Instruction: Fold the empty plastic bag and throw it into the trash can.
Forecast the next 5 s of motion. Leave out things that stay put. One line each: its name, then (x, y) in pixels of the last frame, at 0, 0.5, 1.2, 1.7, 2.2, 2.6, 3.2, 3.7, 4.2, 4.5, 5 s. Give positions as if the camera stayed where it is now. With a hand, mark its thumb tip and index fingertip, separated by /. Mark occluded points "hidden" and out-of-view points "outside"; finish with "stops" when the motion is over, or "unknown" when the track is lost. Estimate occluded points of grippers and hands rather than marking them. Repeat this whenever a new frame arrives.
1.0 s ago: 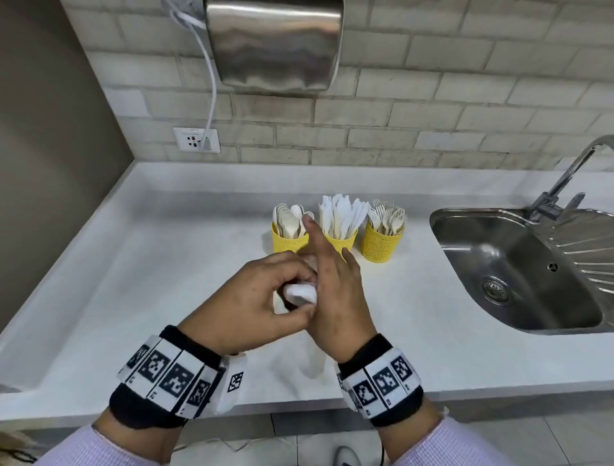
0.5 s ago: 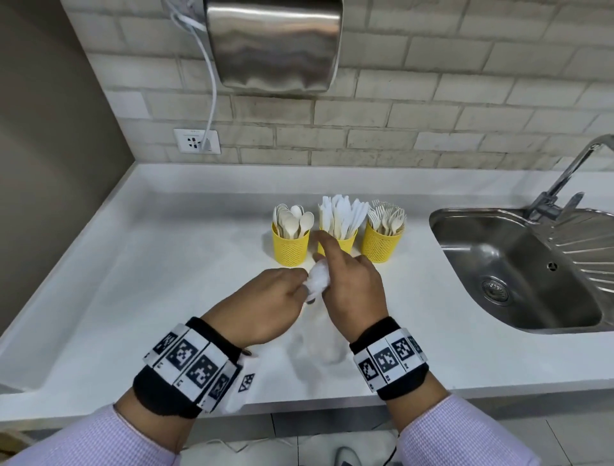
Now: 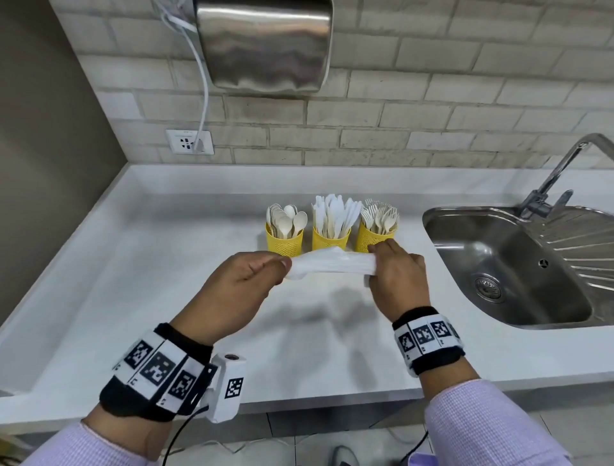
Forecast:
white plastic bag: (331, 262) (329, 265) (316, 281) (315, 271) (310, 276) (297, 259) (301, 245) (280, 259) (304, 238) (294, 237) (296, 247)
left hand: (287, 258)/(268, 284) (272, 263)/(252, 290) (296, 283)/(288, 301) (286, 267)/(279, 294) (312, 265)/(323, 260) (286, 250)/(295, 250) (293, 254)/(313, 247) (273, 240)/(288, 233) (294, 248)/(312, 254) (287, 242)/(303, 236) (287, 248)/(303, 244)
right hand: (376, 280)/(369, 257) (373, 279)/(383, 269) (332, 279)/(322, 277) (337, 279)/(328, 280) (293, 299)/(298, 292) (307, 279)/(307, 277) (297, 255)/(296, 280) (276, 295)/(286, 312) (314, 210)/(316, 222) (284, 264)/(283, 264) (294, 261)/(312, 288)

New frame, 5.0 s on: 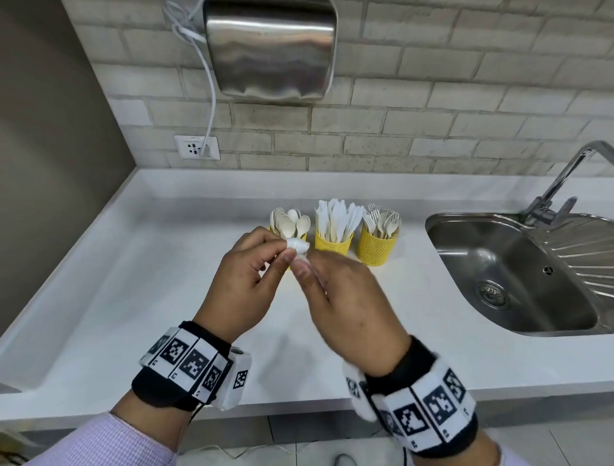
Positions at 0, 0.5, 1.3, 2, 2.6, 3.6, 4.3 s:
white plastic bag: (298, 248) (310, 253) hidden hidden (324, 266) hidden (316, 243)
left hand: (290, 249)/(305, 246) (305, 257)/(325, 264) (304, 264)/(314, 284) (311, 272)/(313, 283) (309, 263)/(327, 264) (322, 266)/(321, 257) (319, 252)/(326, 241)
right hand: (296, 261)/(313, 288) (302, 223)/(308, 250) (307, 234)/(306, 264) (316, 246)/(316, 269) (322, 240)/(319, 273) (322, 245)/(316, 257) (324, 242)/(301, 241)

